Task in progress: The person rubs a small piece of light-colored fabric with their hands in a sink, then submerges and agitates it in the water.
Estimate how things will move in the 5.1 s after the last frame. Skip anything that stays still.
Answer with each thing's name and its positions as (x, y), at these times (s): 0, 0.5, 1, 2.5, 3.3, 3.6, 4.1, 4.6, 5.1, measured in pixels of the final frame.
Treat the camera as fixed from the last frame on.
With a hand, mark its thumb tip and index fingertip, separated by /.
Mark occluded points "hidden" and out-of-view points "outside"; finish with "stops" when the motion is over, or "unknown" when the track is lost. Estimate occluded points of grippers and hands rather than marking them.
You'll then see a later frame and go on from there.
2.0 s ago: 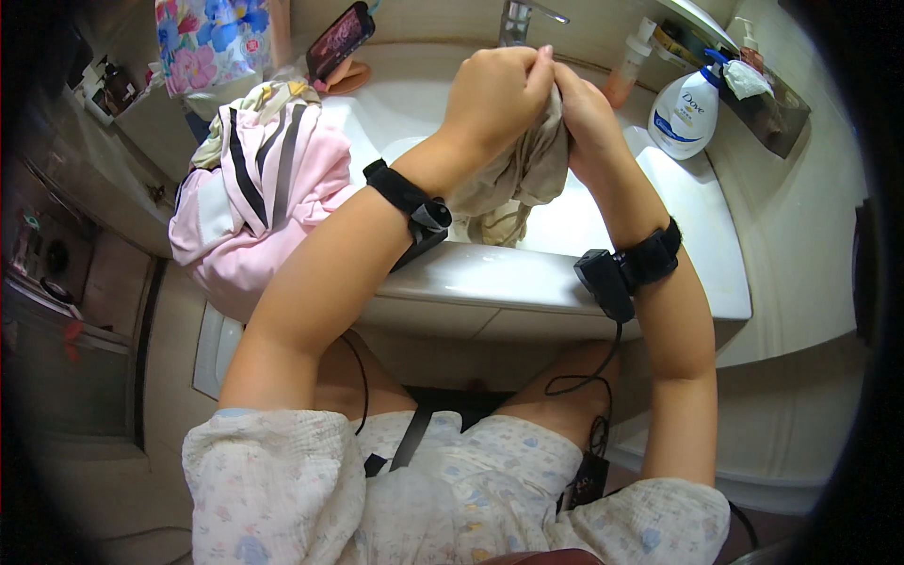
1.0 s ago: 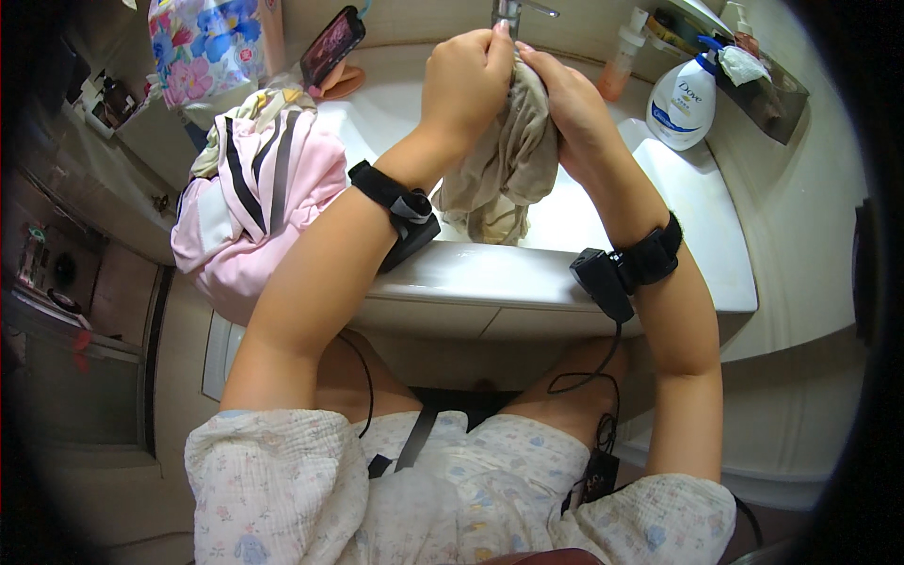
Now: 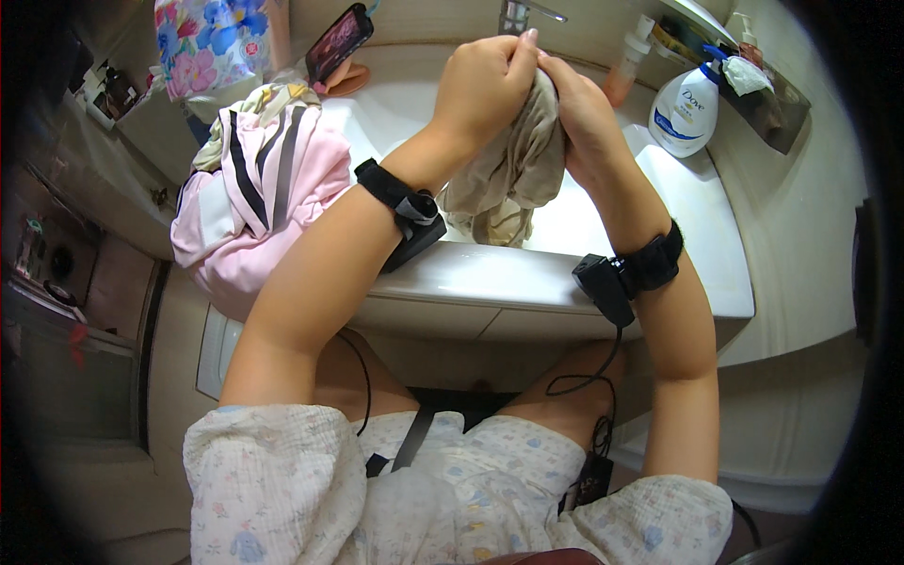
beige cloth: (517, 164) (516, 162) (518, 172) (518, 174) (515, 175) (514, 161) (517, 163) (515, 182) (504, 155)
left hand: (533, 34)/(520, 63) (525, 36)/(511, 67) (559, 58)/(535, 79) (554, 56)/(533, 80) (574, 74)/(549, 85) (528, 36)/(508, 68) (538, 39)/(520, 65) (583, 83)/(558, 91) (486, 22)/(482, 58)
right hand: (546, 53)/(515, 66) (544, 54)/(515, 68) (550, 64)/(524, 74) (549, 66)/(522, 76) (561, 64)/(532, 71) (544, 55)/(517, 68) (545, 56)/(519, 65) (554, 70)/(530, 75) (520, 62)/(494, 76)

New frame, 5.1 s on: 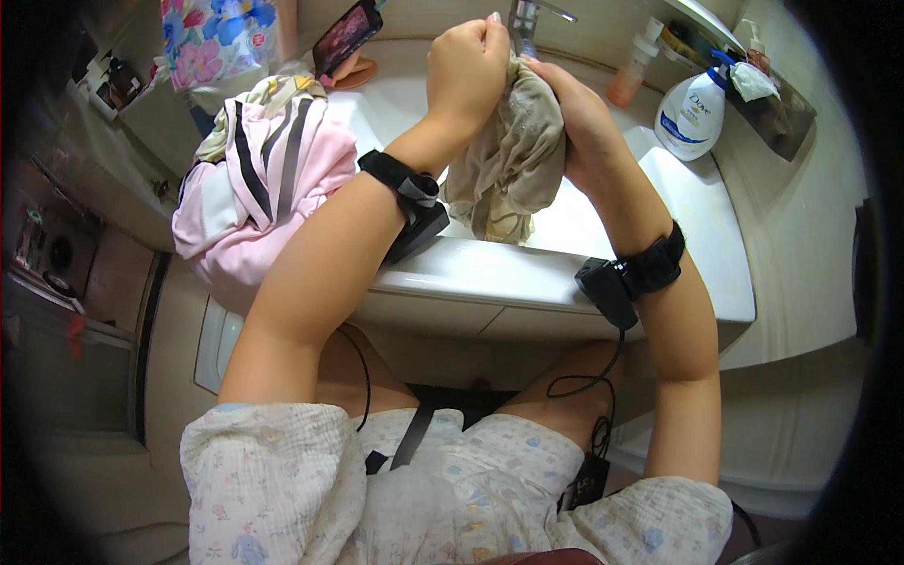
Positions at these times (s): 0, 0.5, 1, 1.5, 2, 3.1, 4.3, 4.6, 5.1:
beige cloth: (514, 153) (524, 176) (534, 170) (528, 165) (522, 161) (529, 177) (525, 168) (520, 159) (528, 174)
left hand: (501, 20)/(495, 56) (597, 80)/(553, 88) (590, 68)/(552, 86) (555, 40)/(535, 74) (537, 30)/(525, 66) (581, 65)/(556, 85) (554, 48)/(533, 74) (521, 37)/(512, 69) (579, 60)/(555, 82)
right hand: (533, 61)/(506, 73) (562, 64)/(533, 68) (586, 51)/(564, 56) (570, 54)/(541, 62) (555, 55)/(523, 66) (570, 64)/(545, 70) (553, 67)/(526, 73) (542, 64)/(517, 73) (562, 61)/(539, 69)

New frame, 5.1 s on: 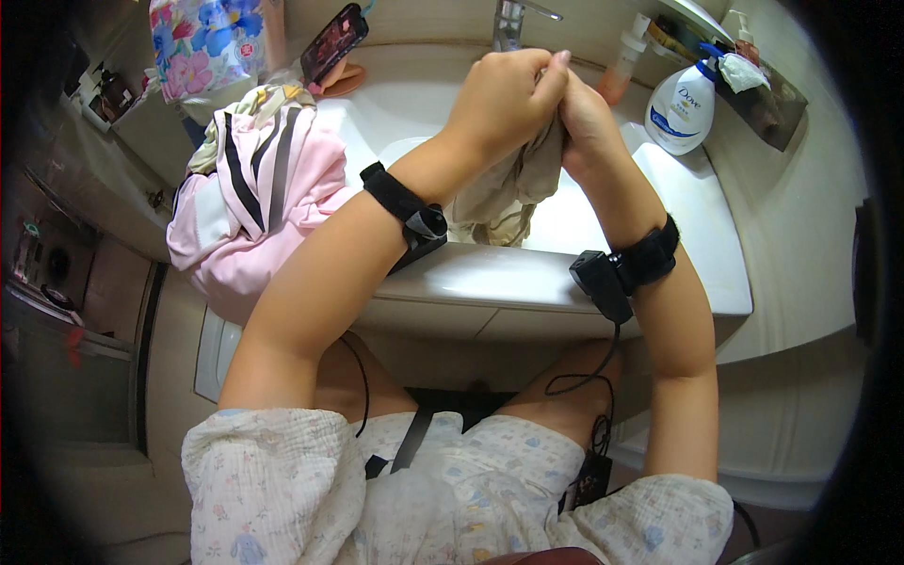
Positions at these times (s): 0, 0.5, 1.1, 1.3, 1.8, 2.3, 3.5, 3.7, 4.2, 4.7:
left hand: (565, 58)/(541, 82) (562, 61)/(541, 80) (524, 40)/(515, 71) (539, 42)/(523, 67) (564, 59)/(539, 80) (549, 49)/(532, 74) (571, 66)/(548, 82) (552, 52)/(530, 72) (556, 55)/(535, 80) (541, 50)/(527, 77)
right hand: (548, 60)/(526, 69) (550, 64)/(524, 70) (531, 64)/(506, 75) (545, 62)/(516, 67) (555, 60)/(528, 66) (554, 60)/(527, 67) (558, 60)/(534, 66) (545, 58)/(520, 65) (562, 58)/(536, 65) (546, 58)/(520, 69)

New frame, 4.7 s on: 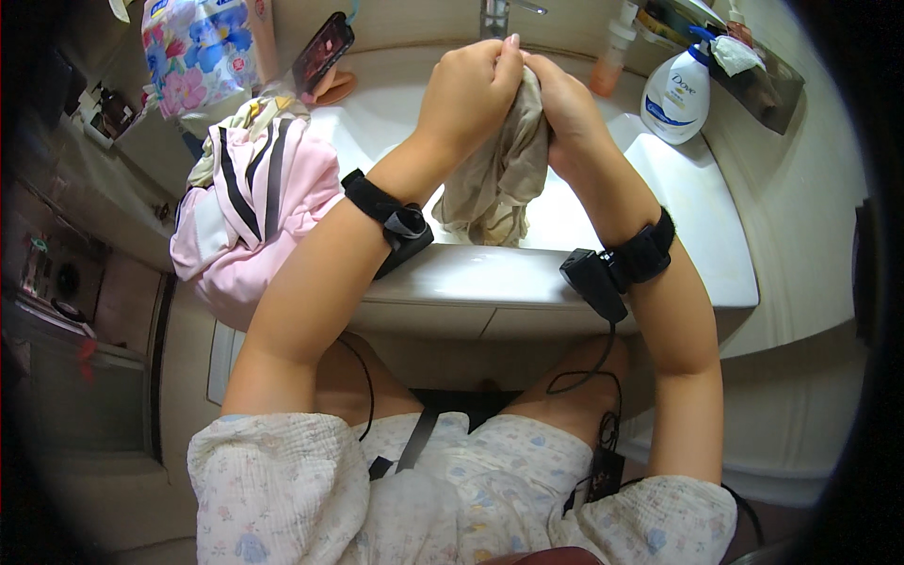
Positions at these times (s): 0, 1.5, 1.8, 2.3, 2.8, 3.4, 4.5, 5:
left hand: (518, 44)/(507, 73) (540, 56)/(519, 73) (503, 33)/(493, 62) (548, 59)/(527, 76) (539, 53)/(520, 70) (499, 31)/(487, 60) (541, 55)/(519, 72) (534, 55)/(517, 72)

